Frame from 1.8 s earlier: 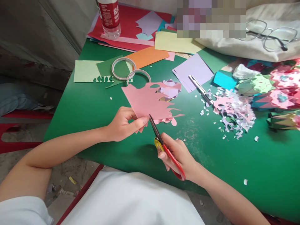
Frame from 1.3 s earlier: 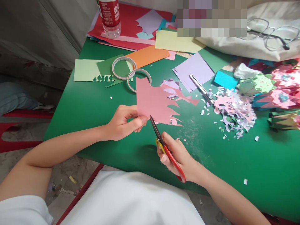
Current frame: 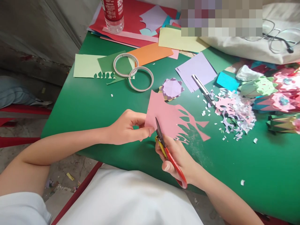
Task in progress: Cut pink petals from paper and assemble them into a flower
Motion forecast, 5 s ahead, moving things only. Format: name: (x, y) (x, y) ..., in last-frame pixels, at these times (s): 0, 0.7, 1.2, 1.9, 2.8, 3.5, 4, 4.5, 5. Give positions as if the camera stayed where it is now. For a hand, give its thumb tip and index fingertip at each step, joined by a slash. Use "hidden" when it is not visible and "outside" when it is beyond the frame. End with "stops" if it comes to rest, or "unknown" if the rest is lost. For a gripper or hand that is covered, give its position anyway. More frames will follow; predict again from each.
red and yellow handled scissors: (166, 149) (166, 149) (166, 147) (165, 147) (164, 147) (158, 171) (170, 155) (177, 151) (174, 146)
pink paper sheet with cutouts: (165, 116) (177, 123) (177, 126) (172, 130) (168, 126) (150, 160) (162, 130) (155, 103) (139, 94)
left hand: (154, 130)/(144, 137) (157, 128)/(147, 136) (157, 126)/(145, 135) (150, 123)/(136, 131) (146, 120)/(136, 128) (149, 118)/(142, 120) (152, 139)/(142, 141) (160, 118)/(150, 117) (151, 105)/(150, 119)
right hand: (162, 167)/(158, 150) (162, 165)/(163, 153) (162, 165)/(164, 153) (158, 161)/(172, 155) (160, 156)/(161, 153) (153, 190)/(160, 166) (185, 164)/(170, 167) (209, 179)/(164, 155) (165, 160)/(172, 146)

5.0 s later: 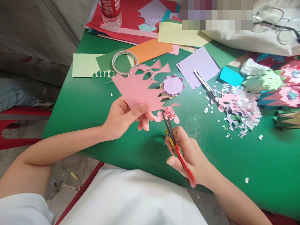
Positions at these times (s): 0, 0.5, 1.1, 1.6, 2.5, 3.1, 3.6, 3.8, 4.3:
red and yellow handled scissors: (176, 145) (174, 149) (173, 148) (174, 146) (172, 145) (173, 144) (170, 144) stops
pink paper sheet with cutouts: (138, 92) (149, 123) (148, 115) (146, 107) (150, 100) (163, 95) (164, 97) (166, 99) (174, 104)
left hand: (152, 104)/(150, 118) (160, 130)/(149, 130) (161, 128)/(159, 137) (160, 129)/(149, 133) (150, 121)/(143, 119) (156, 111)/(142, 111) (162, 122)/(151, 127) (160, 120)/(149, 126) (153, 114)/(147, 123)
right hand: (167, 160)/(174, 145) (169, 166)/(167, 147) (167, 165)/(168, 146) (168, 164)/(175, 148) (164, 158)/(175, 149) (167, 159)/(174, 150) (163, 156)/(170, 149) (163, 157)/(171, 149) (163, 159)/(170, 150)

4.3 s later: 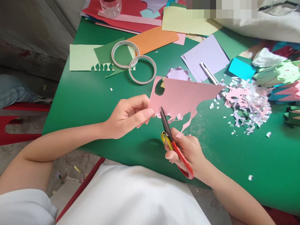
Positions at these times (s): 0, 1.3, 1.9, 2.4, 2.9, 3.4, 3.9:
red and yellow handled scissors: (172, 142) (168, 150) stops
pink paper sheet with cutouts: (179, 98) (181, 115) (184, 121) (184, 121) (183, 125) (181, 129) (174, 134)
left hand: (156, 110)/(149, 119) (157, 120)/(151, 132) (161, 127)/(152, 138) (161, 131)/(156, 141) (160, 129)/(150, 139) (157, 128)/(144, 138) (157, 125)/(146, 134)
right hand: (165, 157)/(173, 147) (169, 176)/(163, 149) (164, 170)/(160, 146) (161, 170)/(163, 151) (160, 170)/(165, 152) (162, 169)/(162, 152) (161, 167)/(161, 148)

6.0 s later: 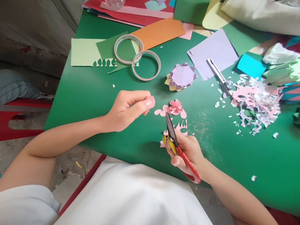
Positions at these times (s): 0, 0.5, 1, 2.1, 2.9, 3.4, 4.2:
red and yellow handled scissors: (177, 146) (170, 155) (175, 165) (242, 116) (207, 127) (185, 143) (181, 147)
pink paper sheet with cutouts: (177, 131) (177, 131) (177, 131) (166, 128) (171, 120) (150, 96) (157, 120)
small pink paper petal: (150, 102) (158, 112) hidden hidden hidden (162, 111) hidden
left hand: (151, 101)/(140, 116) (157, 113)/(150, 114) (161, 133)/(165, 132) (156, 115)/(156, 118) (165, 124)/(154, 122) (145, 89)/(133, 112) (167, 124)/(157, 141)
right hand: (173, 163)/(171, 149) (166, 176)/(170, 153) (183, 193)/(171, 159) (206, 121)/(211, 124) (188, 133)/(193, 131) (177, 157)/(180, 139) (174, 157)/(174, 145)

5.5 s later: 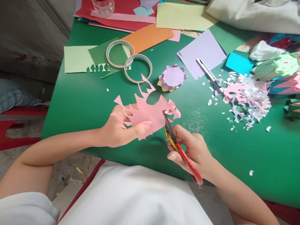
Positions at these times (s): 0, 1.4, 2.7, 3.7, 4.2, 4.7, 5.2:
red and yellow handled scissors: (176, 142) (175, 140) (172, 141) (168, 146) (171, 145) stops
pink paper sheet with cutouts: (149, 116) (147, 104) (149, 99) (154, 117) (156, 114) (164, 110) (166, 110)
left hand: (154, 124)/(139, 138) (152, 110)/(145, 113) (157, 112)/(154, 124) (156, 129)/(149, 141) (153, 129)/(149, 138) (150, 120)/(142, 129) (153, 124)/(143, 131)
right hand: (166, 156)/(178, 146) (166, 148)/(180, 147) (164, 149)/(174, 145) (169, 169)/(159, 145) (167, 167)/(167, 146) (169, 164)/(169, 148) (168, 164)/(164, 148)

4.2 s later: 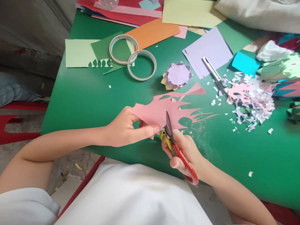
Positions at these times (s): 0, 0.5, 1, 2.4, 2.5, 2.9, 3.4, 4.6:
pink paper sheet with cutouts: (160, 112) (169, 108) (172, 108) (173, 120) (173, 121) (176, 125) (175, 130) (168, 124)
small pink paper petal: hidden hidden hidden hidden hidden (156, 125) (154, 125) (147, 126)
left hand: (156, 127)/(152, 137) (154, 118)/(146, 128) (158, 123)/(147, 129) (152, 114)/(149, 129) (151, 115)/(148, 130) (157, 123)/(146, 135) (156, 124)/(141, 135) (149, 125)/(136, 135)
right hand: (171, 166)/(170, 145) (172, 164)/(172, 147) (172, 164)/(166, 148) (168, 167)/(166, 147) (172, 173)/(165, 146) (174, 183)/(168, 149) (172, 176)/(157, 142) (163, 167)/(167, 148)

